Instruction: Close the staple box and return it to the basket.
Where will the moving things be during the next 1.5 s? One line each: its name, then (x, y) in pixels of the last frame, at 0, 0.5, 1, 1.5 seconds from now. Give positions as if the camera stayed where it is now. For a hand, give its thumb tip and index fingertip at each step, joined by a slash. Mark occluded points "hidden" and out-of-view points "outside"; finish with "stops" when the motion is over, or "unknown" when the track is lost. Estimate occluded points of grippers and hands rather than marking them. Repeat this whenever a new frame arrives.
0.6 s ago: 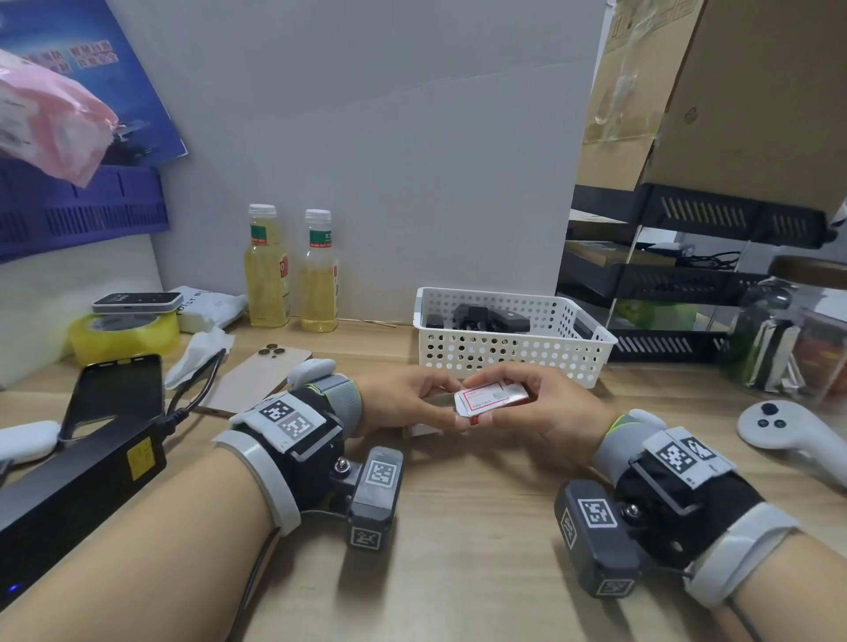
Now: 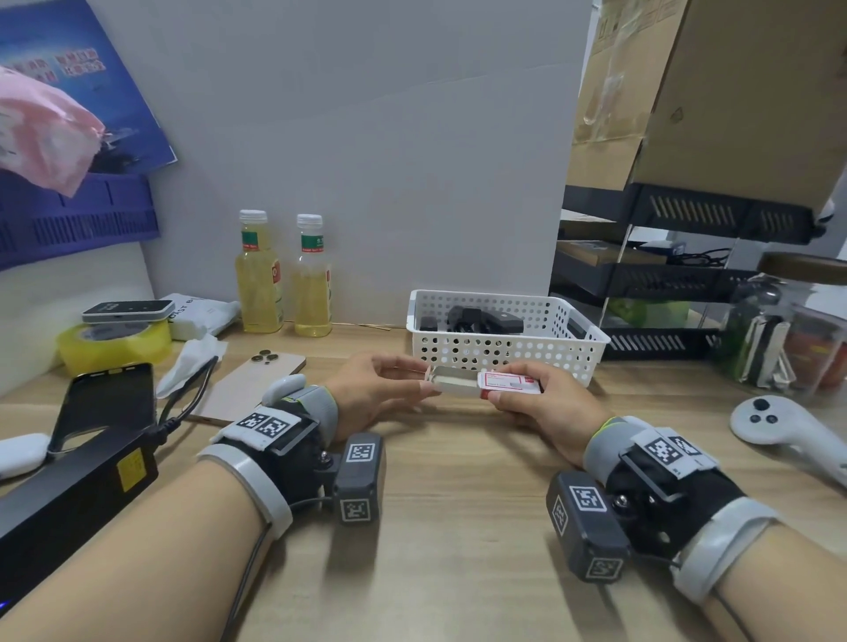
small red and white staple box: (498, 381) (488, 388) (477, 379) (517, 288)
left hand: (431, 393)/(431, 374) (460, 400)/(462, 380) (462, 371)/(468, 358) (390, 281)/(401, 291)
right hand: (484, 402)/(490, 379) (472, 401)/(475, 384) (466, 379)/(459, 380) (503, 284)/(508, 280)

